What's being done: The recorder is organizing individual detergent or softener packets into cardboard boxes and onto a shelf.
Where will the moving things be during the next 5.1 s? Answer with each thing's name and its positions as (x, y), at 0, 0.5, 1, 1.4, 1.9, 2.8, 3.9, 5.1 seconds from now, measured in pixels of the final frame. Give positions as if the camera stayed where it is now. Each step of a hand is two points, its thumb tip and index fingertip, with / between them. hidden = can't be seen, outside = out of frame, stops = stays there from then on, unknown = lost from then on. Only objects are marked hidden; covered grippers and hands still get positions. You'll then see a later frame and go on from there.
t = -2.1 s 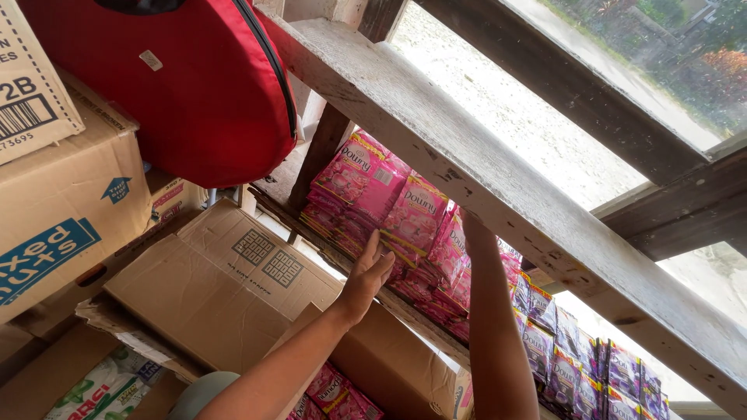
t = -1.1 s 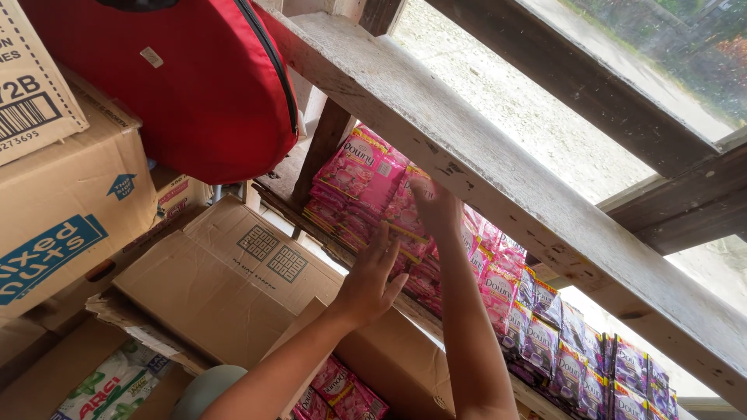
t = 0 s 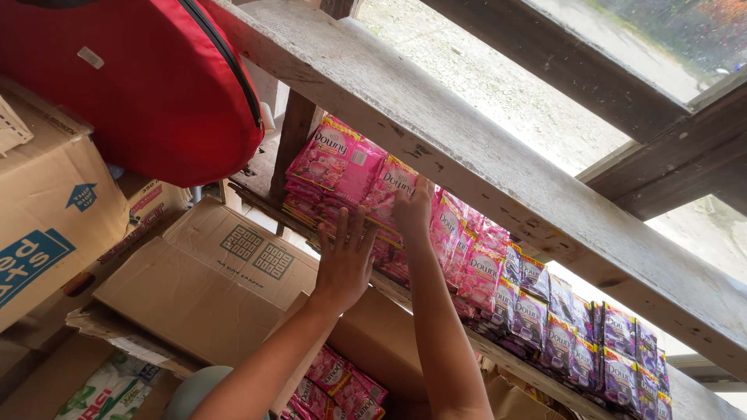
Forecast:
wide pink Downy sachet bundle: (390, 195) (411, 190) stops
left hand: (372, 257)/(373, 225) (389, 266)/(397, 233) (401, 273)/(422, 243) (401, 273)/(418, 243) (402, 267)/(414, 237) (427, 191)/(401, 157) (391, 322)/(385, 319) (324, 346)/(327, 331)
right hand: (403, 190)/(424, 169) (460, 218)/(472, 211) (457, 210)/(461, 200) (427, 183)/(426, 185) (469, 199)/(466, 193) (448, 204)/(449, 191) (427, 305)/(418, 295) (356, 394)/(378, 363)

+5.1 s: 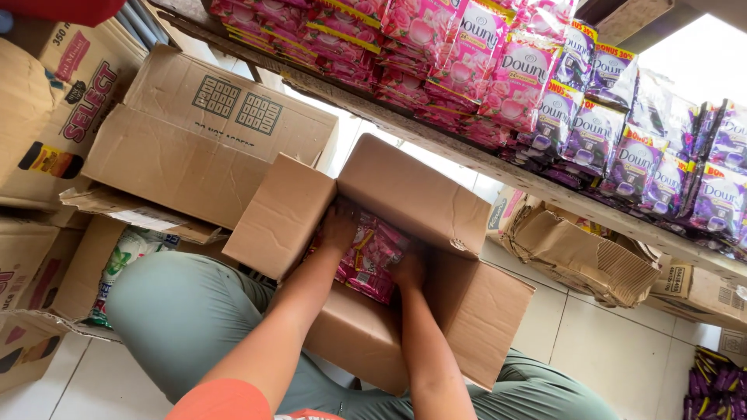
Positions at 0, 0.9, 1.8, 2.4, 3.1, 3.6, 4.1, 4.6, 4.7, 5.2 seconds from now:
pink Downy sachet strip bundle: hidden hidden hidden (371, 262) (431, 258) (405, 294) (372, 305) (364, 332) (381, 338) (423, 335)
left hand: (352, 221)/(355, 205) (347, 237)/(355, 233) (351, 251)/(366, 226) (360, 268)/(362, 259) (396, 286)/(415, 274) (422, 322)/(427, 281) (335, 292)/(363, 266) (323, 300)/(346, 265) (334, 321)/(360, 284) (425, 381)/(415, 296)
right hand: (388, 267)/(413, 236) (388, 267)/(399, 241) (390, 275)/(389, 249) (383, 285)/(390, 263) (479, 248)/(494, 229) (450, 278)/(416, 259) (390, 363)/(421, 301) (345, 402)/(398, 323) (370, 358)/(404, 295) (463, 316)/(457, 280)

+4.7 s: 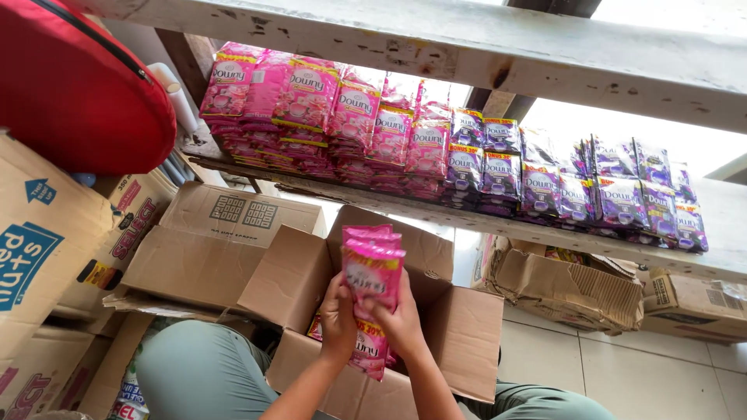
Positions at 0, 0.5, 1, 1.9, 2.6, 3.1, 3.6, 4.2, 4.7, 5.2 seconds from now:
pink Downy sachet strip bundle: (371, 297) (403, 285) (439, 166) (413, 155) (408, 148) (408, 150) (400, 154) (404, 140) (391, 173) (391, 173)
left hand: (338, 289)/(352, 272) (397, 297)/(384, 258) (400, 208)/(400, 201) (384, 199)/(382, 175) (410, 109)/(397, 101) (408, 99)/(394, 105) (405, 104)/(403, 103) (398, 99)/(384, 89) (395, 113)/(388, 95) (375, 289)/(370, 289)
right hand: (363, 302)/(379, 265) (418, 267)/(412, 253) (441, 126)/(433, 122) (410, 106)/(419, 96) (408, 97)/(409, 89) (416, 113)/(427, 109) (406, 106)/(406, 95) (419, 105)/(425, 103) (432, 125)/(427, 119) (382, 285)/(378, 288)

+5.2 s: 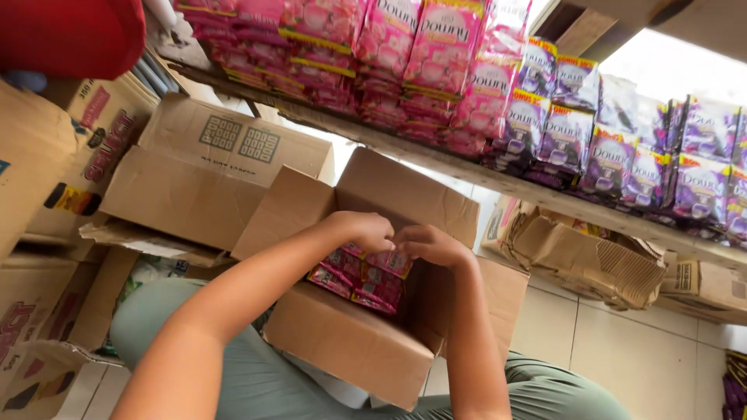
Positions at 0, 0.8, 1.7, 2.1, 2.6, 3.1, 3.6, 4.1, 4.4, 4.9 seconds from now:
left hand: (392, 249)/(385, 245) (347, 276)/(345, 265) (342, 285)/(338, 271) (341, 283)/(340, 268) (344, 287)/(349, 258) (342, 295)/(351, 265) (355, 282)/(355, 255) (352, 269)/(351, 257) (349, 292)/(356, 276) (344, 290)/(350, 274)
right hand: (402, 246)/(396, 247) (381, 299)/(392, 291) (380, 304)/(385, 303) (379, 291)/(385, 275) (395, 275)/(395, 257) (392, 294)/(395, 284) (389, 295)/(394, 280) (383, 292)/(381, 290) (372, 300)/(376, 276) (374, 313)/(373, 294)

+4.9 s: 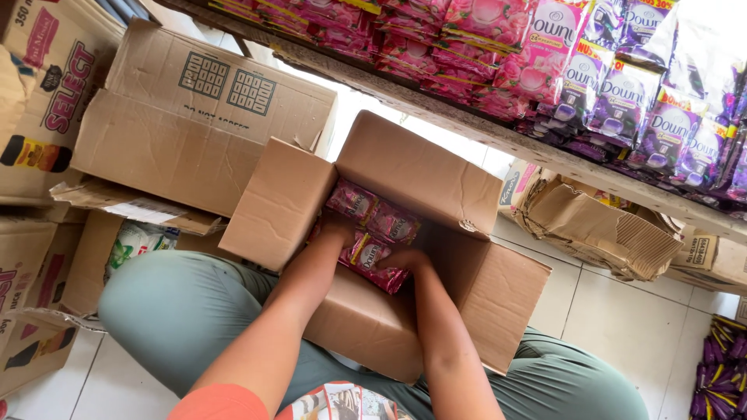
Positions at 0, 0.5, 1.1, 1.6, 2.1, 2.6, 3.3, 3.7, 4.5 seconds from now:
pink Downy sachet strip bundle: (366, 257) (391, 237) (411, 302) (369, 353) (400, 360) (350, 310) (103, 42) outside outside
left hand: (345, 242)/(353, 224) (376, 196)/(363, 181) (337, 312)/(386, 318) (339, 330)/(367, 300) outside/(364, 370) (312, 270)/(324, 189) (34, 313)/(154, 104) outside outside
right hand: (377, 271)/(376, 247) (402, 255)/(399, 246) (444, 347)/(435, 320) outside/(399, 343) (431, 350)/(444, 297) (376, 301)/(399, 247) outside outside outside

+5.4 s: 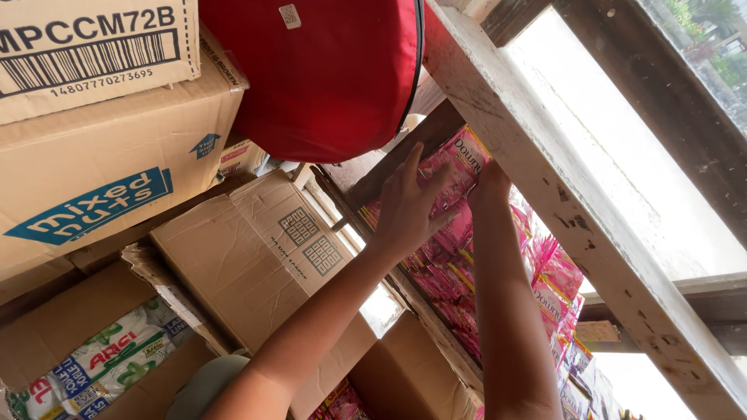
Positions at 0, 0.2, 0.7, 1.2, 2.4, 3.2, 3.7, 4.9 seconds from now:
pink Downy sachet strip bundle: (453, 169) (452, 170) (452, 162) (457, 163) (460, 162) (461, 156) (461, 155) hidden
left hand: (458, 212)/(450, 163) (454, 214)/(452, 165) (435, 207)/(442, 163) (446, 213)/(438, 156) (452, 210)/(457, 163) (458, 211)/(461, 165) (460, 213)/(463, 162) (290, 371)/(287, 366)
right hand: (505, 142)/(493, 139) (508, 146)/(502, 145) (487, 157)/(484, 152) (486, 159)/(485, 159) (517, 167)/(499, 152) (515, 160)/(501, 156) (507, 170)/(496, 164) (326, 404)/(329, 401)

